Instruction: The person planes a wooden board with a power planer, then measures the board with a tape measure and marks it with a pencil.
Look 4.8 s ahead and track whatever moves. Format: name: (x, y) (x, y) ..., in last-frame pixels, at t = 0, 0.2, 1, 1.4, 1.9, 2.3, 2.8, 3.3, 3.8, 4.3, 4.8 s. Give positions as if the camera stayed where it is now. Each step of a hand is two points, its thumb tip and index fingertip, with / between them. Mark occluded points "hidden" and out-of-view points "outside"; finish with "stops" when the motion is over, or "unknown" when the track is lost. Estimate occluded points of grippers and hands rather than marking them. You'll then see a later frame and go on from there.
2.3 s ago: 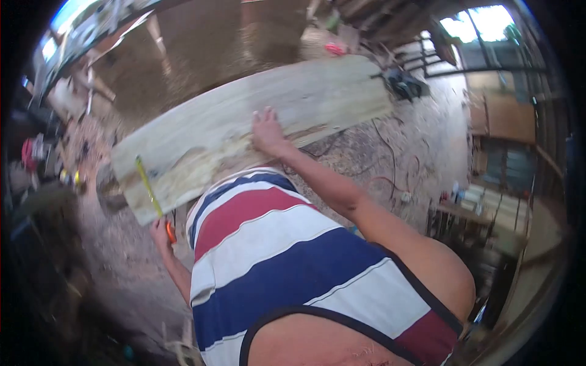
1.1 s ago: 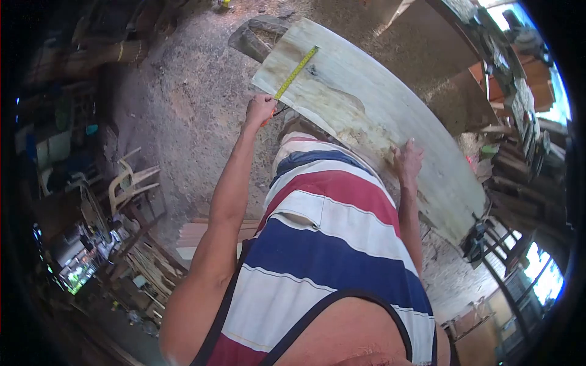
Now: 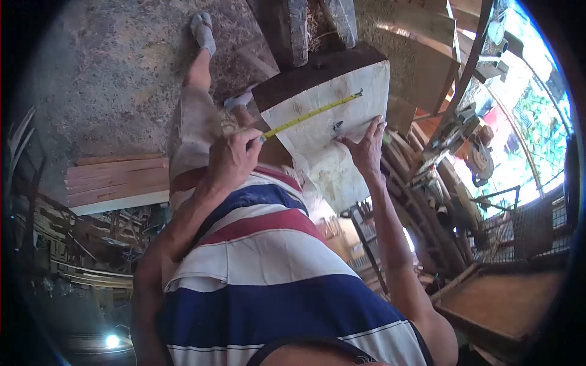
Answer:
orange tape measure with yellow blade: (258, 140) (250, 123) (251, 120) stops
left hand: (260, 138)/(259, 136) (251, 120)/(250, 120) unknown

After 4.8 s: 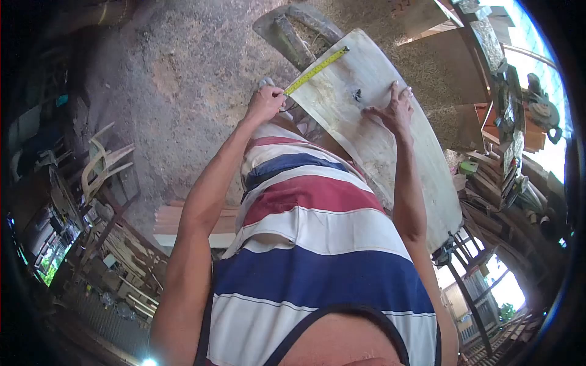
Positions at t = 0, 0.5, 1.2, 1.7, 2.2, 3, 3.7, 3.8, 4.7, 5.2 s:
orange tape measure with yellow blade: (281, 97) (282, 96) (283, 96) (273, 107) (274, 107) (324, 145) (256, 130) (257, 129) (273, 131) (277, 134)
left hand: (284, 97)/(283, 103) (284, 96)/(284, 101) (286, 96)/(284, 100) (286, 95)/(287, 99) (285, 96)/(285, 100) (337, 140)/(329, 142) (260, 130)/(255, 133) (260, 130)/(254, 131) (273, 130)/(265, 134) (276, 131)/(270, 134)
right hand: (368, 110)/(397, 82) (368, 111)/(396, 90) (346, 139)/(379, 121) (323, 159)/(347, 153) (317, 169)/(332, 161) (351, 136)/(346, 135) (415, 133)/(407, 134) (415, 134)/(407, 135) (364, 140)/(357, 137) (365, 140)/(359, 139)

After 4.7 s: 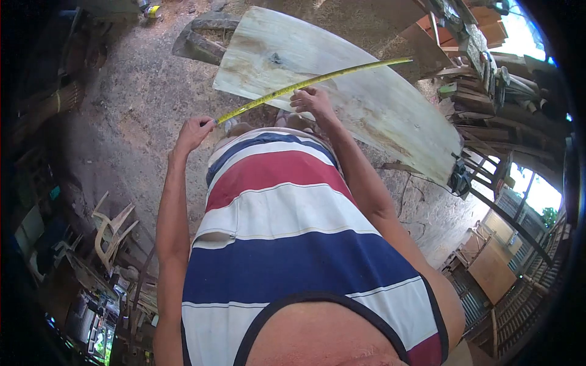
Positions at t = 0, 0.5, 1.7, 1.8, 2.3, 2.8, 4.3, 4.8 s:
orange tape measure with yellow blade: (211, 124) (218, 125) (234, 113) (235, 113) (234, 112) (234, 113) (237, 109) (238, 109)
left hand: (213, 123)/(210, 130) (218, 124)/(216, 129) (234, 112)/(234, 113) stops

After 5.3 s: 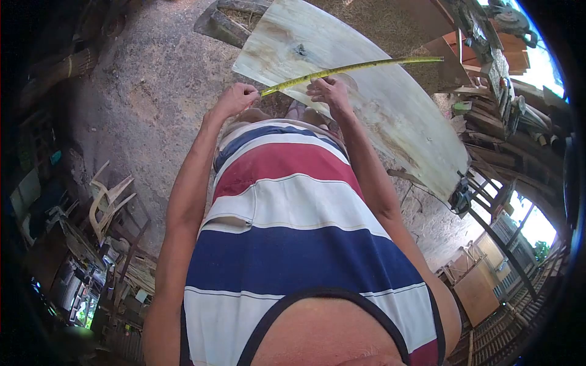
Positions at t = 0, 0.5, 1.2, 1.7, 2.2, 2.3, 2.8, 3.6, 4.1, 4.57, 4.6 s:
orange tape measure with yellow blade: (257, 95) (259, 95) (263, 93) (269, 93) (251, 99) (248, 100) (256, 97) (272, 92) (266, 105) stops
left hand: (257, 96)/(254, 100) (259, 95)/(256, 100) (264, 95)/(261, 100) (266, 94)/(263, 98) (250, 99)/(248, 102) (248, 101)/(246, 104) (255, 97)/(252, 102) (275, 91)/(269, 100) stops
right hand: (315, 79)/(312, 82) (307, 81)/(304, 83) (296, 85)/(294, 88) (287, 90)/(284, 93) (296, 86)/(293, 91) (295, 86)/(293, 92) (289, 88)/(286, 91) (318, 93)/(314, 92) (380, 137)/(406, 126) stops

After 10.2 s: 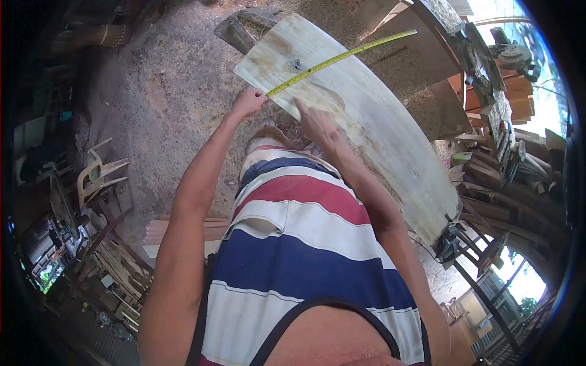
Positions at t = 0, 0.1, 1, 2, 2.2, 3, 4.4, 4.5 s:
orange tape measure with yellow blade: (264, 98) (264, 98) (256, 109) (223, 143) (214, 153) (214, 173) (223, 53) (247, 52)
left hand: (265, 98)/(262, 104) (266, 98)/(262, 104) (266, 98)/(263, 103) (233, 130)/(234, 135) (227, 140)/(226, 145) (227, 171)/(224, 173) (232, 64)/(235, 42) (252, 65)/(260, 45)
right hand: (304, 120)/(299, 98) (300, 122)/(291, 98) (330, 152)/(327, 139) (250, 245)/(248, 248) (258, 238)/(254, 240) (128, 346)/(113, 337) (228, 202)/(235, 203) (234, 210)/(239, 210)

